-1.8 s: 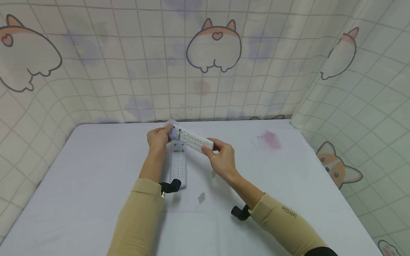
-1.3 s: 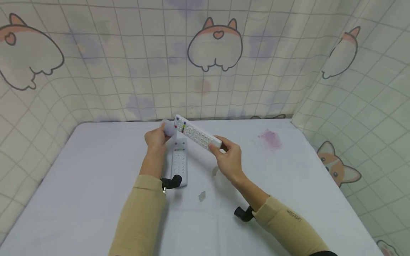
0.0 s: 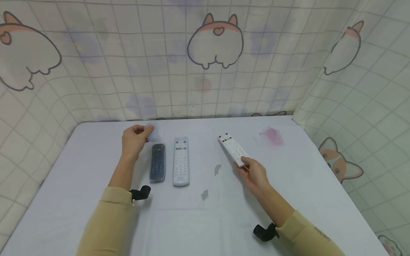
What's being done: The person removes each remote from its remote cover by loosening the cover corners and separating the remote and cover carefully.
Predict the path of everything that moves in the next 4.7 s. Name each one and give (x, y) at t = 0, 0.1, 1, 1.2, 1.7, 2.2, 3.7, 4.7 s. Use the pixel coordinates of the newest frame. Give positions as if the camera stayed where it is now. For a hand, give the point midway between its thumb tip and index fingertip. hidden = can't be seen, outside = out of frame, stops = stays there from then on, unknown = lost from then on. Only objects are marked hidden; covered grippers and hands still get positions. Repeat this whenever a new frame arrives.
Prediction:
translucent silicone remote cover: (152, 132) (153, 133) (129, 146) (126, 149) (125, 155) (123, 158) stops
long white remote: (181, 161) (181, 161) (181, 161) (181, 161) (181, 161) (181, 161) (181, 162) (191, 161)
long translucent silicone remote cover: (181, 163) (181, 163) (181, 163) (181, 163) (181, 163) (181, 163) (181, 163) (191, 163)
left hand: (152, 127) (151, 128) (132, 140) (130, 147) (130, 166) (139, 161) (177, 152) (185, 156)
right hand: (241, 156) (240, 157) (241, 163) (241, 163) (245, 166) (246, 163) (196, 160) (196, 159)

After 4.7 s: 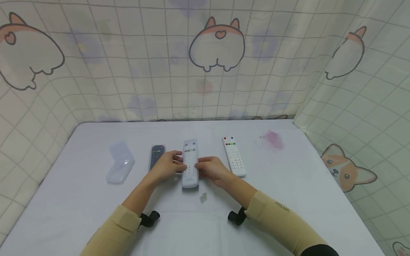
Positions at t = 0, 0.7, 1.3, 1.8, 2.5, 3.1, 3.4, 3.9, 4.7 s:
long white remote: (190, 164) (195, 149) (197, 143) (202, 148) (198, 157) (196, 160) (196, 160) (197, 158) (196, 153)
long translucent silicone remote cover: (190, 165) (195, 151) (197, 145) (202, 148) (198, 158) (196, 161) (196, 161) (197, 159) (196, 154)
left hand: (184, 158) (191, 148) (191, 144) (193, 147) (191, 145) (190, 140) (192, 136) (194, 132) (192, 130)
right hand: (196, 161) (202, 150) (204, 142) (204, 144) (204, 145) (202, 145) (202, 140) (202, 131) (201, 129)

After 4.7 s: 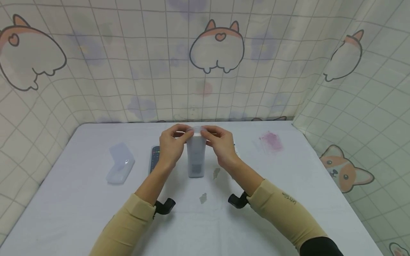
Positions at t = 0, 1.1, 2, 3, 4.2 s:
long translucent silicone remote cover: (196, 154) (196, 157) (196, 160) (197, 163) (196, 169)
left hand: (192, 130) (189, 132) (189, 142) (189, 147) (188, 160)
right hand: (201, 129) (205, 138) (205, 144) (206, 151) (206, 161)

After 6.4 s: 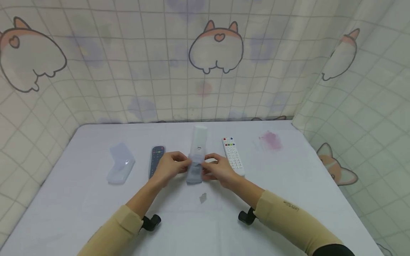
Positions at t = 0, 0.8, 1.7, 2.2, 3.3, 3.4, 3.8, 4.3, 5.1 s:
long translucent silicone remote cover: (195, 168) (197, 161) (196, 160) (195, 160) (196, 164) (196, 163) (196, 163) (196, 162) (183, 143)
left hand: (190, 161) (190, 152) (187, 153) (188, 154) (187, 158) (187, 158) (188, 158) (186, 157) (182, 150)
right hand: (202, 159) (205, 152) (203, 152) (203, 154) (204, 159) (204, 159) (204, 159) (208, 152) (208, 143)

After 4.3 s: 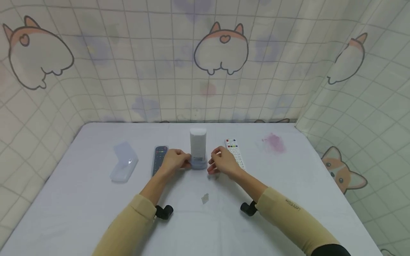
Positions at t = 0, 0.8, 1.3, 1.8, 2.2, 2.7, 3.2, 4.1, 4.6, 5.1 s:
long white remote: (199, 148) (204, 148) (204, 152) (204, 151) (204, 152) (206, 152) (206, 153) (206, 151) (208, 151) (212, 152)
long translucent silicone remote cover: (199, 163) (186, 144) (184, 151) stops
left hand: (188, 157) (185, 151) (184, 144) (188, 147) (189, 147) (189, 148) (188, 150) (187, 143) stops
right hand: (210, 153) (211, 144) (217, 148) (215, 147) (216, 148) (220, 147) (219, 149) (219, 148) (222, 148) (226, 148)

